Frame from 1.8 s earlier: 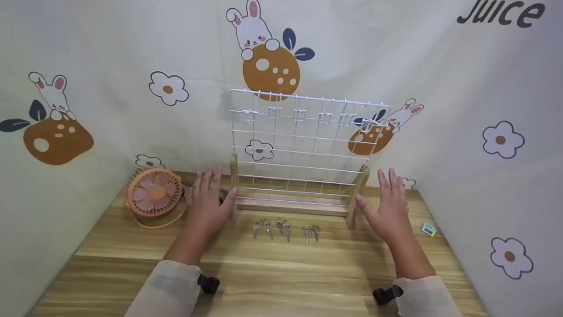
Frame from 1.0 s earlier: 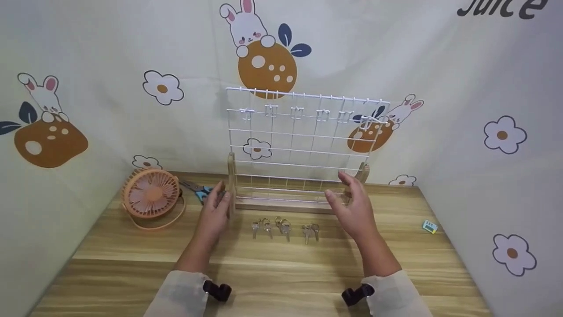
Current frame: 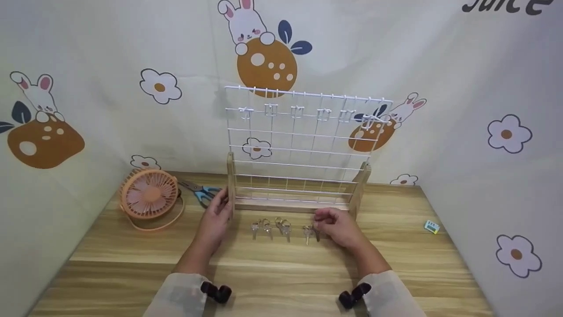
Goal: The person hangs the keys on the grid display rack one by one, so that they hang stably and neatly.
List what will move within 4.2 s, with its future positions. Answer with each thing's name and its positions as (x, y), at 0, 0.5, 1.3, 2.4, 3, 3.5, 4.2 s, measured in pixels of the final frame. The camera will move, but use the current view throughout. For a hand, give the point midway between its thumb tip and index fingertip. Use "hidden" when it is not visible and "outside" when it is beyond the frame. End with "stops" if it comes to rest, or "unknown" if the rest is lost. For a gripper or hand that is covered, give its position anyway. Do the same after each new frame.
dark round-headed key: (317, 232) (317, 233) (318, 234) (279, 181) (247, 138) (243, 126) (246, 120)
right hand: (311, 222) (310, 227) (311, 227) (278, 172) (243, 123) (237, 114) (264, 155)

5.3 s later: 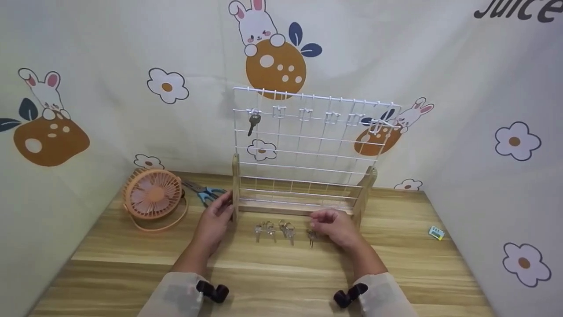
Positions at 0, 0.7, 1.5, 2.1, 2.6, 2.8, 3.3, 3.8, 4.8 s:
angular-headed metal key: (311, 237) (312, 237) (307, 218) (304, 194) (287, 147) (280, 137) (275, 127) (276, 121) (276, 121)
right hand: (307, 224) (308, 232) (307, 211) (306, 186) (290, 138) (284, 125) (279, 114) (287, 136) (288, 217)

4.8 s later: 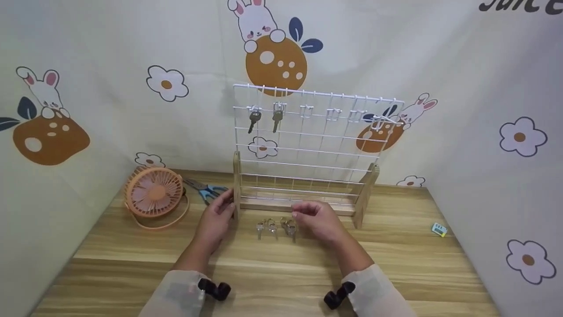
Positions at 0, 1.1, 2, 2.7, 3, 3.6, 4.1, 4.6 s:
round-headed silver key: (291, 232) (292, 231) (295, 230) (302, 202) (306, 175) (308, 132) (303, 128) (304, 125)
right hand: (289, 214) (286, 228) (294, 220) (301, 191) (306, 164) (310, 117) (308, 112) (309, 111)

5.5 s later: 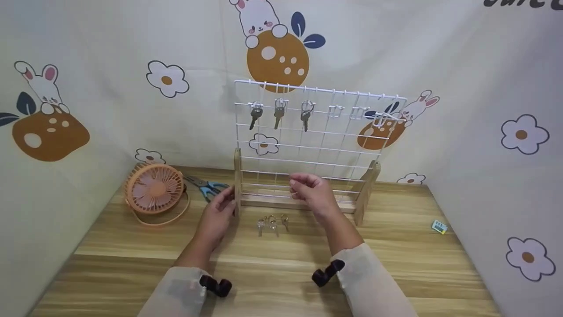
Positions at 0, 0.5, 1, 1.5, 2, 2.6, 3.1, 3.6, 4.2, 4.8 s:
small metal key: (285, 222) (285, 222) (286, 223) (286, 223) (289, 218) (322, 185) (342, 141) (338, 119) (334, 114) (334, 114)
right hand: (286, 184) (281, 211) (280, 218) (279, 222) (285, 211) (319, 179) (343, 135) (341, 113) (332, 124) (306, 175)

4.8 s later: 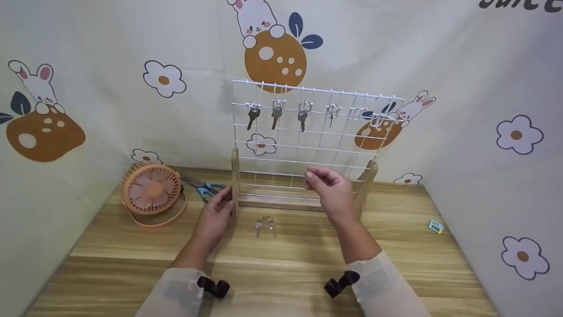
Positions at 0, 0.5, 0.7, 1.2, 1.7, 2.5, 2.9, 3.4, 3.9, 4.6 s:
right hand: (304, 175) (276, 197) (272, 200) (269, 216) (266, 221) (268, 224) (265, 225) stops

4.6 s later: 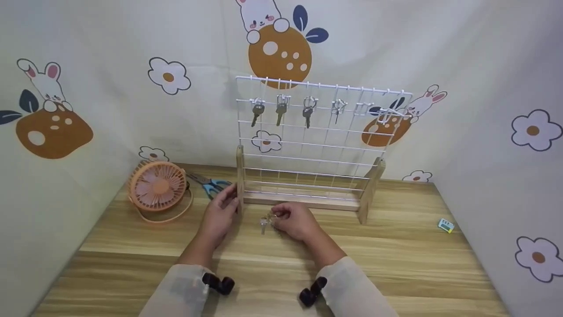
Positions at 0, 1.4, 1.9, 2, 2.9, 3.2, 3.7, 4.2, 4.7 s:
shiny silver key: (274, 222) (344, 161) (358, 123) (357, 121) stops
right hand: (269, 220) (346, 151) (367, 113) (367, 111) (347, 141) (308, 174) (269, 197) (265, 211) (263, 218)

